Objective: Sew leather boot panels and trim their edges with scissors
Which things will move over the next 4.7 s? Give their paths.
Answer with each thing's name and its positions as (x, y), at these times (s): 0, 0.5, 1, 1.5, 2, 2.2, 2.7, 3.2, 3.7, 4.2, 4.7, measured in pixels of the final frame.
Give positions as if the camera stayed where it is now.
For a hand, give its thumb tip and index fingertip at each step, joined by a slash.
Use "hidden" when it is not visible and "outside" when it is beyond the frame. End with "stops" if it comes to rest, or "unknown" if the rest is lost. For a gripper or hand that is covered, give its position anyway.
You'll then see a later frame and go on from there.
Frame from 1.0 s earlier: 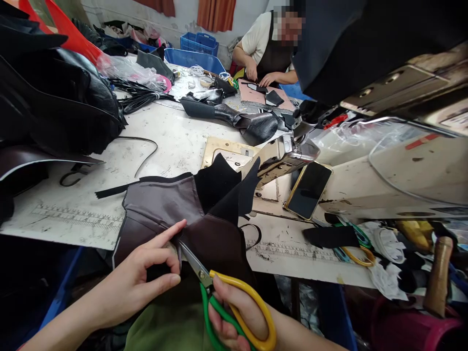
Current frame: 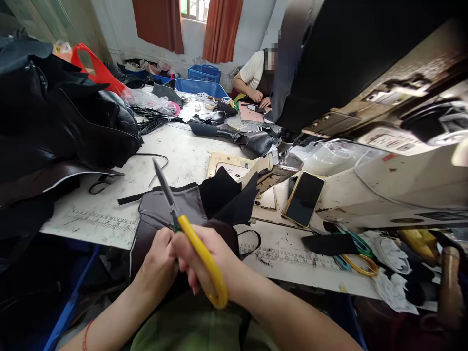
scissors with green and yellow handles: (184, 230) (206, 273) (196, 283) (194, 281) (191, 274) (185, 267) (180, 256) (170, 249) (158, 247) (163, 242) (151, 229)
brown and black leather boot panel: (194, 212) (186, 223) (183, 226) (183, 227) (179, 225) (178, 225) (175, 219) (174, 217) (168, 213) (166, 209) (156, 202)
left hand: (182, 246)/(184, 248) (164, 249)/(168, 245) (162, 250)/(165, 247) (159, 249)/(162, 249) (157, 251)/(160, 253) (156, 252)/(160, 254) (149, 255)/(154, 257) (146, 257)/(151, 261) (128, 229)/(125, 226) (123, 227)/(132, 231) (116, 232)/(125, 237)
right hand: (179, 234)/(179, 257) (205, 262)/(205, 311) (198, 274)/(202, 328) (194, 276)/(197, 321) (189, 264)/(193, 311) (186, 255)/(189, 302) (184, 245)/(185, 291) (177, 238)/(169, 279) (161, 237)/(152, 277) (168, 233)/(160, 272) (154, 222)/(146, 256)

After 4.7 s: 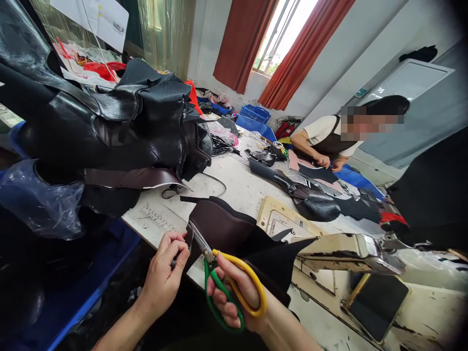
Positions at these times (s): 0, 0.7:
scissors with green and yellow handles: (213, 260) (236, 251)
brown and black leather boot panel: (233, 239) (227, 248)
left hand: (184, 249)/(188, 257) (178, 267)/(176, 254)
right hand: (214, 253)/(207, 292) (241, 241)/(229, 278)

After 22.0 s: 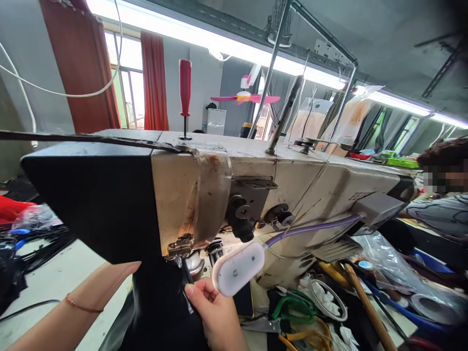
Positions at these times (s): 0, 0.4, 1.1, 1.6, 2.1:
black leather boot panel: (161, 302) (163, 307) (165, 314) (171, 315) (174, 313)

